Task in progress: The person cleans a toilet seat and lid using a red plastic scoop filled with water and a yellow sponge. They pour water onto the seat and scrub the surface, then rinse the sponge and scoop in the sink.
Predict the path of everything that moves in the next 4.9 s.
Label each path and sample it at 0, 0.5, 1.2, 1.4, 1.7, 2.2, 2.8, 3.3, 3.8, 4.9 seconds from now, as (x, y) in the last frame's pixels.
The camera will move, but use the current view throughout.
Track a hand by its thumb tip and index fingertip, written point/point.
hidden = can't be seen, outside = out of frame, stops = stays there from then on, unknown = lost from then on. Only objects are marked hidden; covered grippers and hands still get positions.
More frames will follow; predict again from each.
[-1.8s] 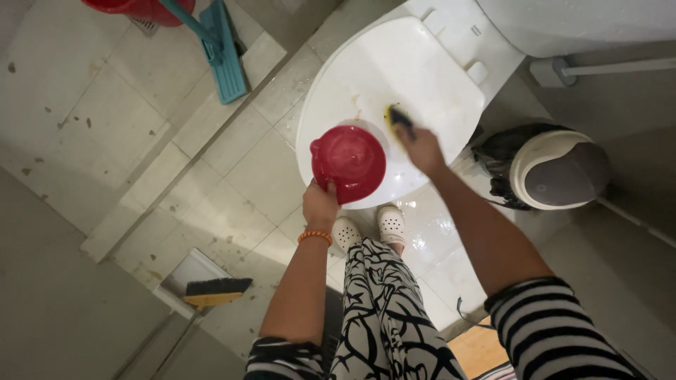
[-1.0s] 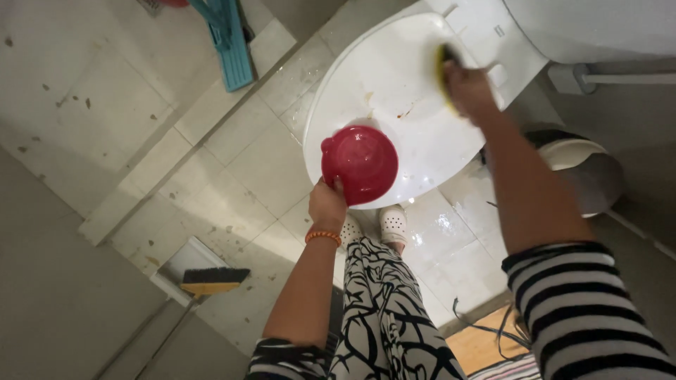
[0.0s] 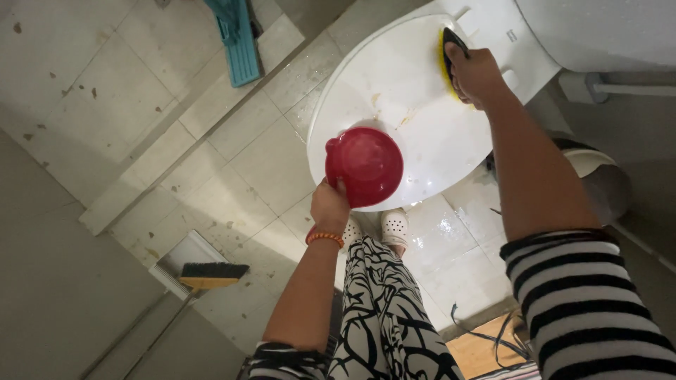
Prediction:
red plastic water scoop: (364, 167) (366, 165) (348, 169) (344, 177) (330, 179) (341, 174) (343, 174) (341, 168) (341, 167) (321, 188)
yellow and black scrub brush: (453, 63) (426, 45) (451, 152) (452, 182) (352, 204) (339, 170) (396, 103) (423, 61) (376, 33) (439, 209)
left hand: (340, 178)/(339, 182) (341, 177)/(338, 182) (330, 183)/(332, 195) (326, 193)/(329, 201) (320, 198)/(325, 203) (322, 196)/(322, 199) (324, 192)/(322, 192) (319, 182)/(322, 185) (318, 176)/(320, 181) (298, 203)/(306, 210)
right hand: (449, 43)/(458, 77) (425, 33)/(431, 48) (447, 157)/(456, 169) (460, 170)/(452, 180) (339, 190)/(339, 206) (320, 178)/(328, 184) (397, 114)/(394, 104) (410, 49)/(409, 72) (375, 33)/(372, 9) (415, 216)/(420, 227)

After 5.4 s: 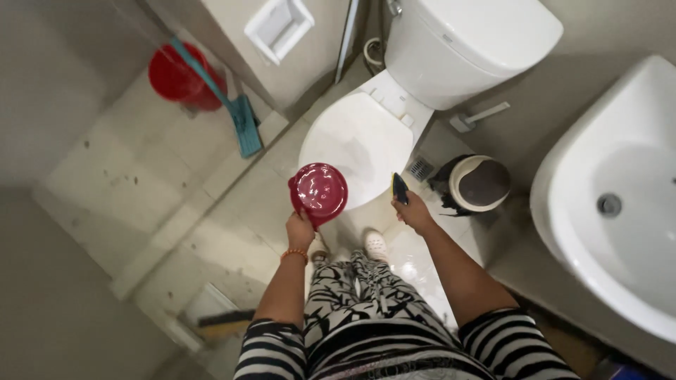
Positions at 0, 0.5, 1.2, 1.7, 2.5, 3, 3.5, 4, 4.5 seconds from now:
red plastic water scoop: (319, 192) (303, 196) (319, 197) (320, 196) (287, 192) (306, 211) (319, 207) (323, 212) (318, 214)
yellow and black scrub brush: (399, 192) (394, 214) (408, 221) (391, 219) (349, 252) (330, 249) (339, 233) (326, 238) (325, 244)
left hand: (302, 209)/(304, 215) (284, 209)/(289, 221) (302, 216)/(307, 227) (298, 212)/(302, 224) (264, 199)/(261, 210) (292, 235)/(285, 210) (301, 231)/(294, 191) (305, 233)/(301, 194) (302, 235)/(299, 195)
right hand: (392, 201)/(395, 202) (389, 223)/(391, 223) (404, 228)/(404, 225) (391, 227)/(397, 228) (334, 259)/(351, 264) (320, 259)/(344, 247) (331, 241)/(350, 226) (320, 240)/(334, 225) (320, 249)/(327, 233)

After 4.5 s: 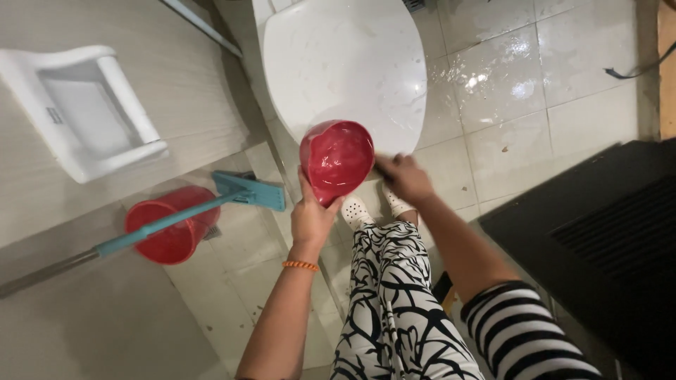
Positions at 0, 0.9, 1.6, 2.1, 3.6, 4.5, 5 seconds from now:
red plastic water scoop: (337, 159) (334, 159) (337, 138) (325, 162) (288, 167) (232, 160) (271, 93)
yellow and black scrub brush: (384, 170) (397, 151) (393, 114) (435, 108) (521, 202) (485, 145) (647, 69)
left hand: (343, 198)/(296, 165) (341, 195)/(294, 167) (346, 178)/(294, 151) (322, 189)/(297, 173) (266, 207)/(257, 184) (230, 220)/(223, 197) (286, 172)/(278, 157)
right hand: (385, 179)/(374, 157) (397, 162)/(393, 140) (389, 133)/(399, 96) (427, 129)/(452, 89) (500, 211)/(543, 210) (466, 171)/(508, 161) (609, 104)/(656, 90)

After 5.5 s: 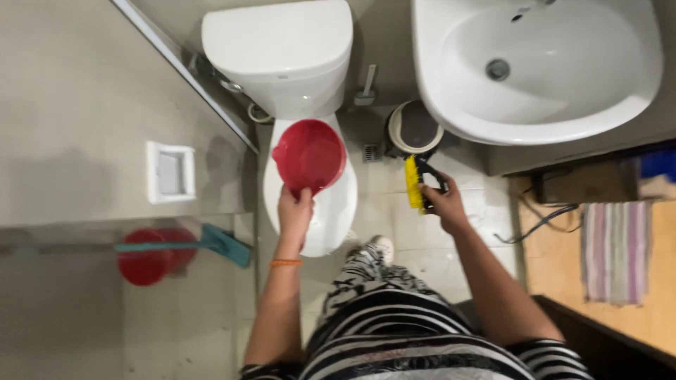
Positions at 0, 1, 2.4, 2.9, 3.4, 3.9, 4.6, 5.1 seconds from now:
red plastic water scoop: (309, 155) (375, 119) (495, 66) (550, 34) (576, 23) (569, 27) (542, 46) (542, 41)
yellow and black scrub brush: (423, 185) (503, 114) (483, 128) (536, 87) (550, 87) (580, 54) (566, 57) (565, 52)
left hand: (308, 190)/(305, 184) (362, 155)/(359, 147) (461, 97)/(449, 65) (520, 72)/(505, 31) (549, 68)/(531, 27) (537, 60)/(535, 13) (516, 75)/(500, 45) (516, 67)/(499, 43)
right hand: (422, 188)/(435, 173) (493, 133)/(502, 121) (494, 143)/(489, 105) (525, 106)/(533, 75) (558, 96)/(561, 56) (575, 76)/(586, 33) (568, 77)/(569, 37) (569, 76)/(573, 33)

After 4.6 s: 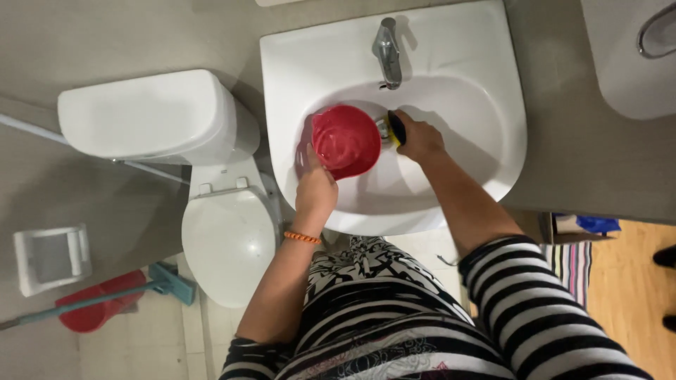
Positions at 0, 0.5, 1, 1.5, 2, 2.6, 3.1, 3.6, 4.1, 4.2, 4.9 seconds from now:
red plastic water scoop: (345, 141) (344, 136) (344, 135) (345, 138) (346, 130) (344, 129) (341, 140) (326, 131) (316, 137) stops
yellow and black scrub brush: (396, 130) (394, 125) (397, 122) (397, 126) (385, 152) (409, 130) (402, 123) (370, 154) (375, 151) (368, 148) (388, 123)
left hand: (324, 173)/(305, 144) (322, 166)/(304, 142) (321, 168)/(306, 143) (322, 167)/(308, 142) (323, 159)/(310, 136) (321, 158)/(307, 136) (326, 171)/(308, 138) (300, 159)/(286, 135) (294, 168)/(281, 144) (294, 168)/(281, 145) (300, 170)/(284, 146)
right hand: (401, 150)/(396, 110) (402, 149)/(399, 107) (414, 137)/(391, 108) (405, 143)/(397, 106) (390, 168)/(384, 137) (420, 144)/(404, 119) (411, 146)/(402, 104) (381, 170)/(367, 132) (386, 166)/(378, 130) (377, 158)/(368, 128) (404, 142)/(389, 106)

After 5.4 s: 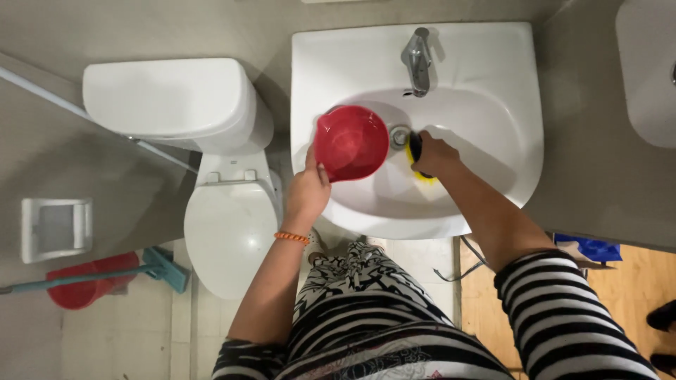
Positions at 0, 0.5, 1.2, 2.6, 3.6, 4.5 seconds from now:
red plastic water scoop: (352, 142) (355, 143) (357, 146) (349, 120) (349, 120) hidden
yellow and black scrub brush: (417, 155) (394, 149) (404, 156) (221, 275) hidden hidden
left hand: (320, 165)/(306, 141) (324, 167)/(311, 142) (326, 169)/(314, 145) (128, 318)/(88, 306) outside outside
right hand: (413, 170)/(421, 137) (386, 149)/(394, 121) (405, 165)/(400, 135) (150, 308)/(119, 299) (20, 370)/outside outside

